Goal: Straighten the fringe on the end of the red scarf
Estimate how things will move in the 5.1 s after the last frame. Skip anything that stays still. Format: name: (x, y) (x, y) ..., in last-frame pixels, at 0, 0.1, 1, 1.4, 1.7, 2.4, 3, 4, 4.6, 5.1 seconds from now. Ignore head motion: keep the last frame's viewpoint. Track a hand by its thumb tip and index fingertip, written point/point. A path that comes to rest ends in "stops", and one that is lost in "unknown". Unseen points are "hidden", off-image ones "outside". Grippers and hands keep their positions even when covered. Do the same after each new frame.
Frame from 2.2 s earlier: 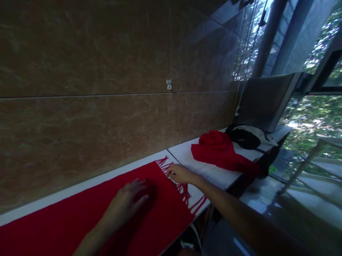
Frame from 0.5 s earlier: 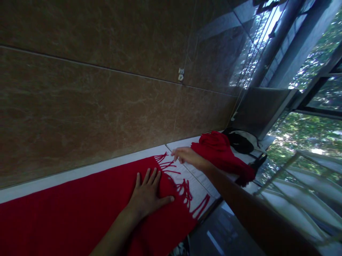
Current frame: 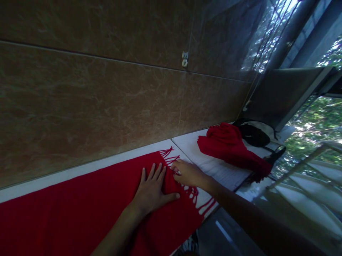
red fringed scarf: (110, 206) (107, 205) (108, 205) (104, 208) (101, 211) (98, 214) (97, 214) (117, 184) (113, 192) (110, 194)
right hand: (174, 176)/(170, 171) (175, 172)/(171, 170) (178, 172)/(172, 171) (177, 177)/(173, 177) (176, 177)/(170, 179) (183, 163)/(175, 164) (188, 160)/(184, 164) (177, 144)/(172, 145) (180, 145)/(174, 144) (179, 146)/(174, 147)

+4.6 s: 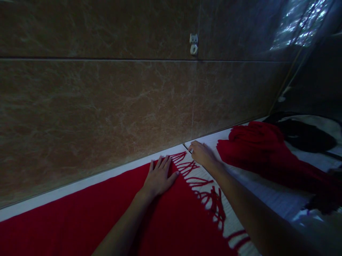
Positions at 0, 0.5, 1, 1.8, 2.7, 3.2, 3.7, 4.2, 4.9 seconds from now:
right hand: (194, 152)/(187, 151) (193, 153)/(187, 155) (192, 154)/(188, 158) (204, 157)/(196, 160) (211, 176)/(200, 179) (218, 180)/(203, 178) (220, 175)/(208, 176) (207, 174)/(195, 173) (210, 195)/(193, 196)

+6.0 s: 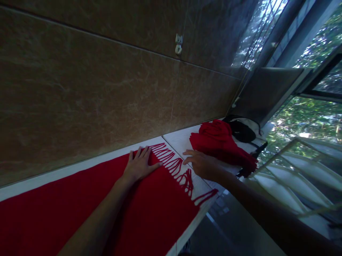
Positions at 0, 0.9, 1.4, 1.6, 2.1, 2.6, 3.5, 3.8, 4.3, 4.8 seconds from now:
right hand: (194, 165)/(182, 166) (194, 175)/(183, 181) (200, 186)/(184, 192) (201, 188)/(183, 190) (200, 174)/(189, 177) (203, 187)/(188, 190) (199, 172)/(187, 169) (206, 185)/(191, 186) (208, 194)/(190, 195) (222, 183)/(207, 182)

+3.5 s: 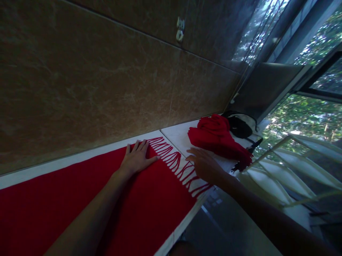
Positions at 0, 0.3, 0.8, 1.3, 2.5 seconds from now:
right hand: (197, 166)/(185, 162) (204, 177)/(188, 179) (205, 186)/(187, 187) (218, 176)/(204, 175) (222, 166)/(202, 158)

